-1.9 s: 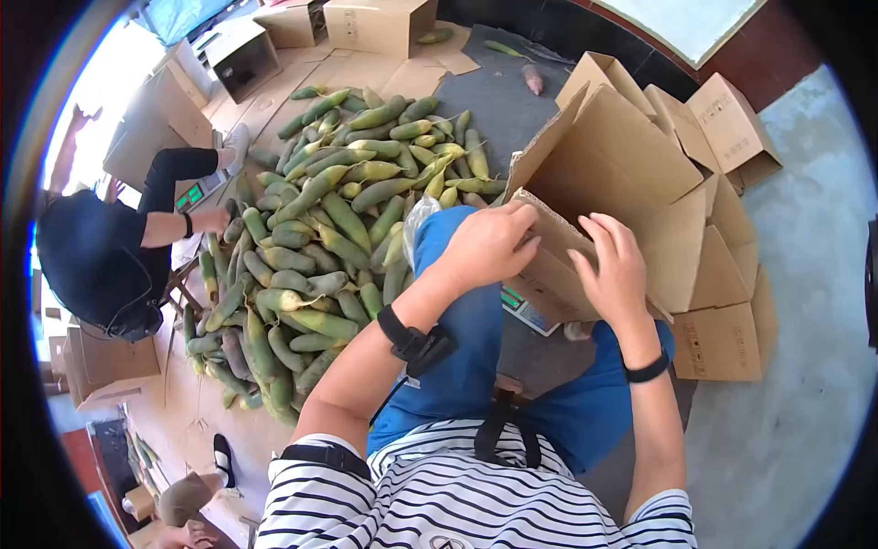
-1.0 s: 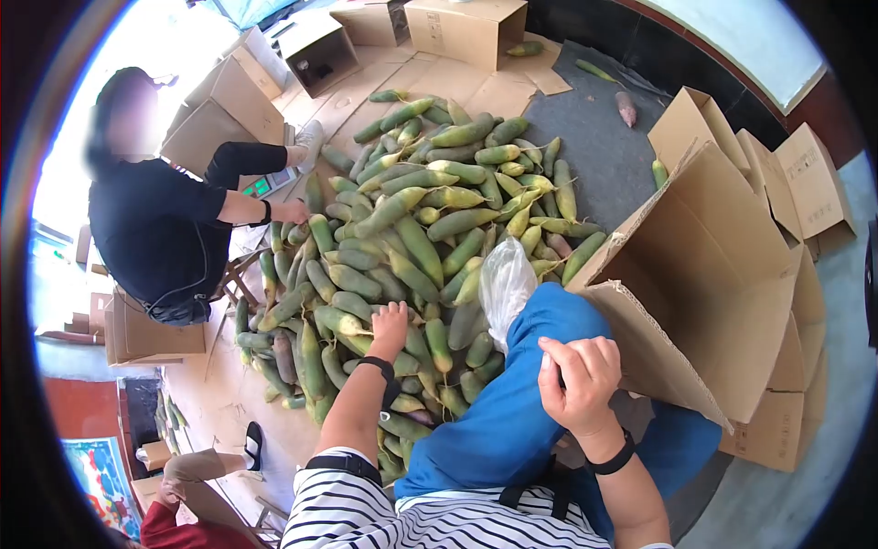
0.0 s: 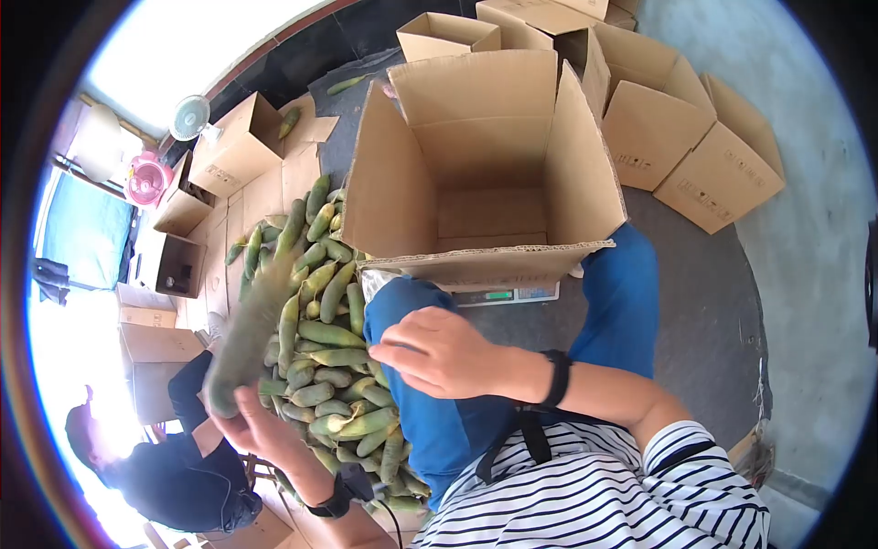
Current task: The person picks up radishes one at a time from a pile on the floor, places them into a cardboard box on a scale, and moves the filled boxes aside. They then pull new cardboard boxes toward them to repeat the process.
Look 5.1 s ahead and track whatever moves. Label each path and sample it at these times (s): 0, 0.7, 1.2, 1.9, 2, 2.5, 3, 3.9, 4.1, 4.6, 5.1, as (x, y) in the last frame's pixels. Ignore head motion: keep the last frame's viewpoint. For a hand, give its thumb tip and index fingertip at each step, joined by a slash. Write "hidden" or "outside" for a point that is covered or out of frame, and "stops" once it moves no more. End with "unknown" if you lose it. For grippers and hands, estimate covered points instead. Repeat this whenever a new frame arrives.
green radish with pale tip: (319, 428) (319, 428) (319, 428) (319, 428) (321, 425) (217, 379) hidden hidden hidden hidden hidden
thick green radish: (335, 438) (335, 438) (335, 438) (335, 438) (335, 438) (335, 438) (335, 438) (354, 429) (365, 408) (211, 392) hidden
left hand: (234, 391)/(221, 378) (481, 247)/(446, 221) (363, 392)/(353, 391) (350, 419)/(350, 417) (335, 417)/(336, 418) (246, 364)/(242, 346) (348, 307)/(347, 297) (381, 418)/(377, 411) (383, 412)/(364, 400) (293, 350)/(235, 320) (388, 319)/(354, 294)
right hand: (401, 370)/(380, 356) (508, 269)/(522, 261) (503, 257)/(528, 247) (514, 249)/(535, 238) (509, 252)/(530, 242) (503, 262)/(522, 251) (511, 262)/(533, 254) (506, 258)/(525, 251) (502, 260)/(522, 253) (501, 268)/(519, 264) (507, 269)/(528, 265)

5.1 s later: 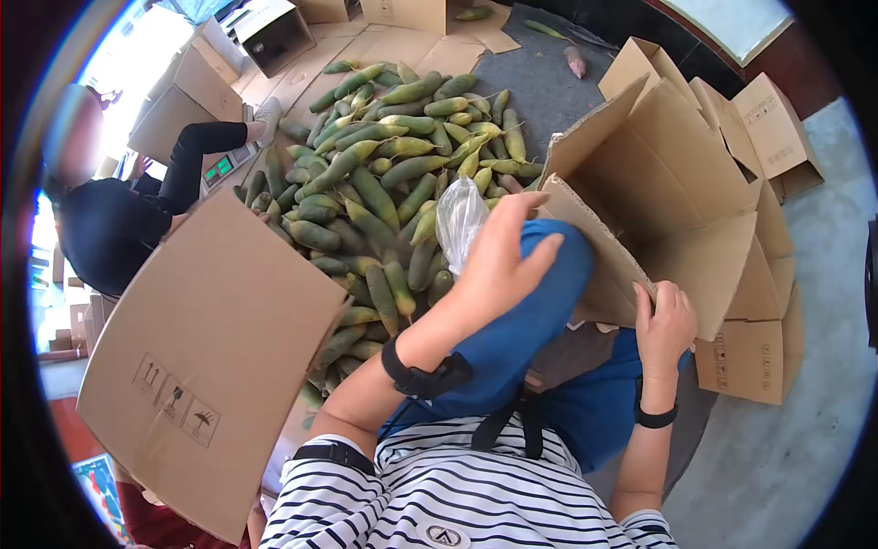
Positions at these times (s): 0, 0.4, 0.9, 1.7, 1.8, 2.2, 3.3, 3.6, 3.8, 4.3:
yellowish green radish: hidden (338, 283) (338, 283) (342, 280) (338, 281) (400, 166) hidden hidden hidden hidden
long light green radish: (428, 224) (428, 224) (428, 224) (428, 224) (428, 224) (428, 223) (429, 222) (426, 215) (425, 227) (626, 146)
left hand: (555, 241)/(542, 194) (513, 253)/(503, 218) (419, 291)/(408, 278) (352, 286)/(335, 272) (354, 292)/(337, 276) (434, 188)/(391, 151) (430, 239)/(412, 233) (420, 230)/(409, 236) (399, 248)/(404, 257) (527, 165)/(520, 144)

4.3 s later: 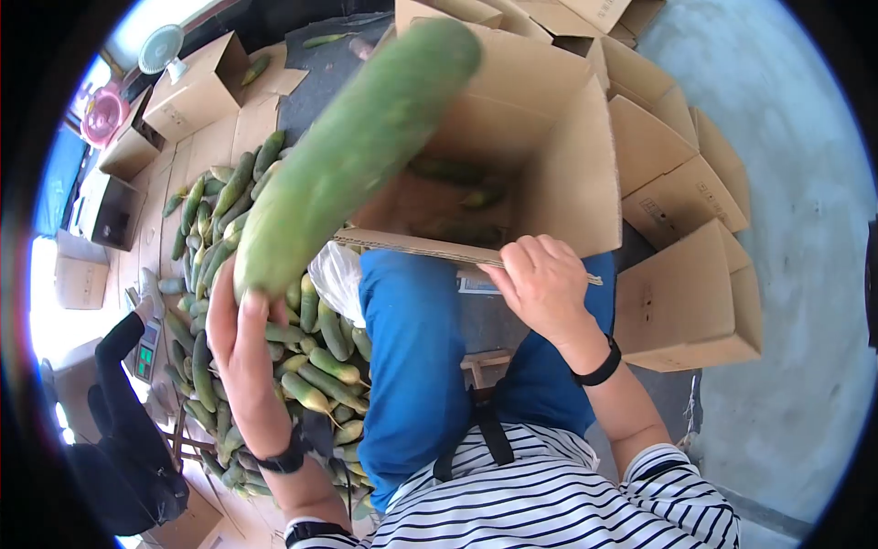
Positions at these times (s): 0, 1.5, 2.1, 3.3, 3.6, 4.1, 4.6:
long light green radish: (357, 151) (513, 236) hidden hidden hidden hidden hidden
tapered green radish: (269, 443) (269, 443) (269, 443) (269, 443) (269, 438) (288, 440) (356, 187)
empty brown cardboard box: (686, 302) (709, 318) (697, 283) (697, 317) stops
left hand: (255, 286)/(258, 249) (438, 277)/(440, 229) (417, 279)/(408, 225) (290, 466)/(279, 467) (292, 459)/(279, 465) (301, 449)/(311, 448) (348, 317)/(282, 257)
right hand: (490, 266)/(514, 264) (708, 343)/(716, 344) (714, 321)/(720, 318) (638, 248)/(639, 243) (593, 266)/(597, 251) (606, 268)/(610, 267) (579, 245)/(585, 209)

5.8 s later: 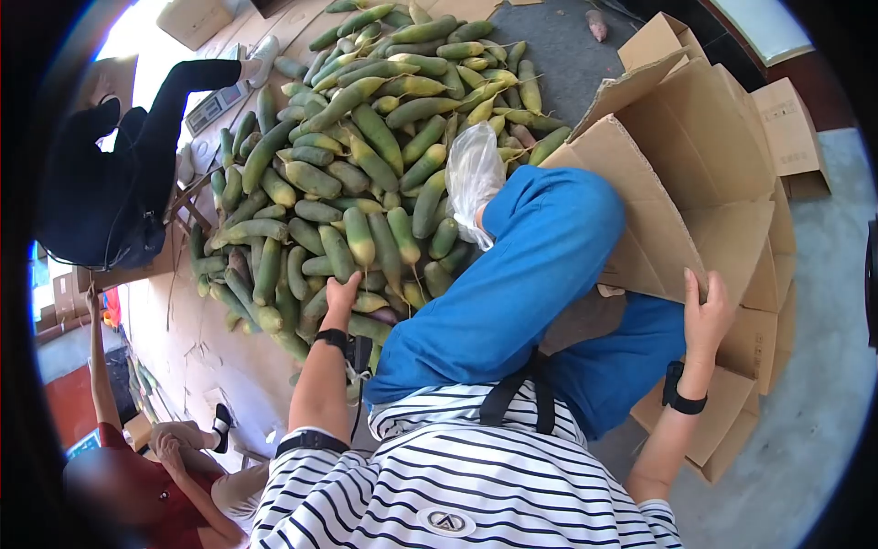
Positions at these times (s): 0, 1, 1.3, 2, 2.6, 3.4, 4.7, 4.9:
curved green radish: (338, 255) (708, 227) hidden hidden hidden hidden hidden hidden
dark green radish: (268, 270) (268, 270) (268, 270) (268, 267) (398, 209) hidden hidden hidden
plump olive green radish: hidden hidden hidden hidden hidden hidden (401, 160) (666, 114)
left hand: (358, 271)/(345, 280) (644, 193)/(634, 133) (392, 272)/(374, 256) (278, 288)/(255, 293) (377, 241)/(370, 241) (481, 228)/(468, 199) (376, 195)/(345, 146) (633, 118)/(613, 79)

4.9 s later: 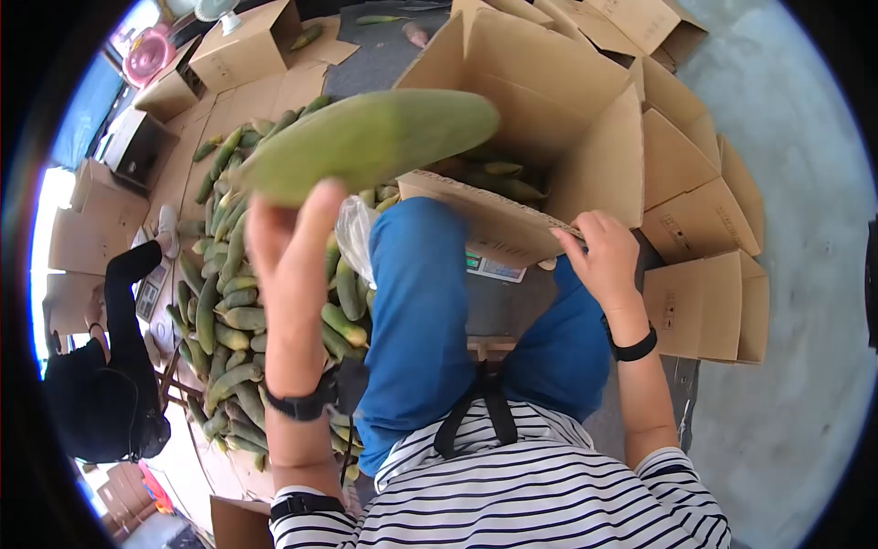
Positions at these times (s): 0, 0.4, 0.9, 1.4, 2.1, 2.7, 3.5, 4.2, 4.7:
stout dull green radish: hidden hidden hidden hidden hidden (298, 352) (301, 354) (314, 270) (532, 150)
left hand: (318, 186)/(309, 155) (408, 273)/(399, 233) (398, 283)/(391, 250) (394, 284)/(390, 250) (394, 313)/(371, 278) (348, 336)/(329, 331) (321, 372)/(294, 380) (315, 307)/(307, 291) (493, 135)/(466, 73)
right hand: (559, 231)/(584, 236) (561, 233)/(585, 237) (620, 239)/(628, 226) (605, 260)/(615, 238) (624, 262)/(627, 266) (615, 216)/(624, 183) (568, 217)/(578, 199) (575, 218)/(583, 199) (577, 227)/(585, 209)

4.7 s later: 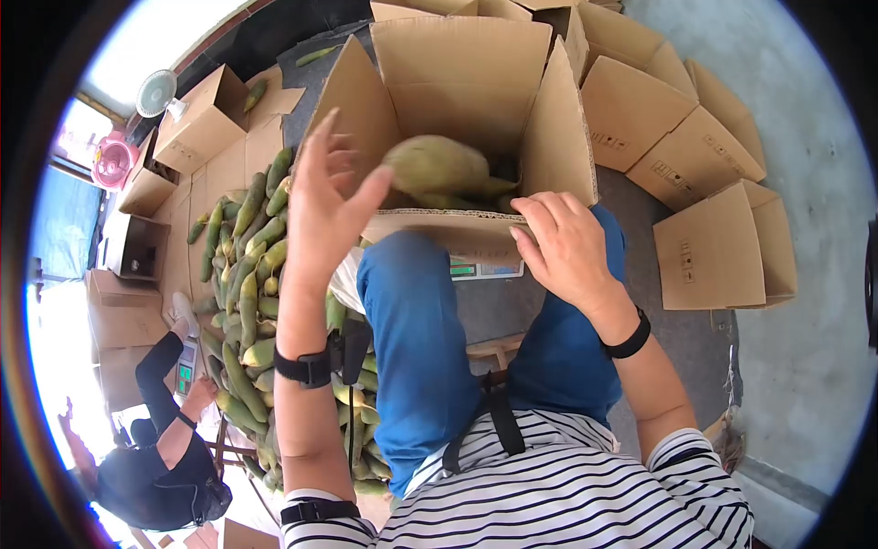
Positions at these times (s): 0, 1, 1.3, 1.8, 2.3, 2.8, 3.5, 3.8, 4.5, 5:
stout dull green radish: (436, 167) hidden hidden hidden (498, 181) stops
large long green radish: (372, 414) (372, 414) (373, 417) (241, 316) (466, 174) stops
left hand: (379, 175)/(334, 122) (379, 406)/(362, 409) (371, 415)/(350, 416) (209, 416)/(187, 389) (354, 294)/(319, 252) (350, 322)/(315, 286) (340, 323)/(291, 289) (338, 320)/(291, 287) (294, 249)/(259, 224) (317, 152)/(297, 177)
right hand: (519, 230)/(521, 208) (509, 213)/(515, 189) (510, 211)/(518, 187) (509, 216)/(510, 194) (519, 224)/(520, 208) (553, 225)/(557, 189) (583, 252)/(595, 218) (593, 288)/(602, 255) (579, 133)/(588, 126) outside

